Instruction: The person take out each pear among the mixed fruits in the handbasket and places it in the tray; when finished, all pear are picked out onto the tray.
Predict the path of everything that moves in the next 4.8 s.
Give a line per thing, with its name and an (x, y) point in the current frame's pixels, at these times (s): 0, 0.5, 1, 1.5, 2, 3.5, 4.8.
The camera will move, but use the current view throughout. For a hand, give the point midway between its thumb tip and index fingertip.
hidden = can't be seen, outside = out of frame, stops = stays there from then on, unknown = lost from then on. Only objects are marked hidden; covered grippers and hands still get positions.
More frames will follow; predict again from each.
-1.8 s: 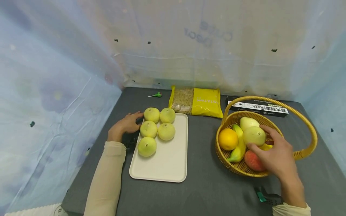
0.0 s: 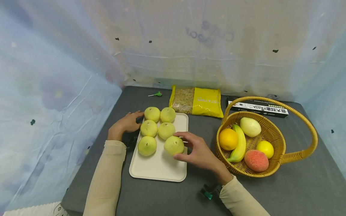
round yellow-green pear: (174, 146) (168, 148) (167, 146) stops
pale yellow-green pear: (250, 127) (250, 127) (250, 127) (250, 127) (250, 127) (249, 126) (218, 144)
right hand: (171, 147) (165, 149) (164, 147) (167, 147) (204, 140) (245, 125) (214, 145)

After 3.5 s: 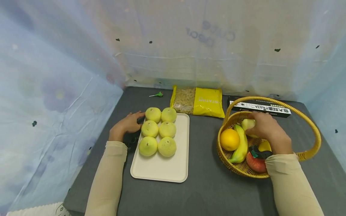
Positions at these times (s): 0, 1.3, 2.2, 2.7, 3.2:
pale yellow-green pear: (250, 127) (220, 145) (164, 169) (155, 170) (155, 165)
right hand: (247, 125) (215, 146) (159, 170) (149, 173) (152, 168)

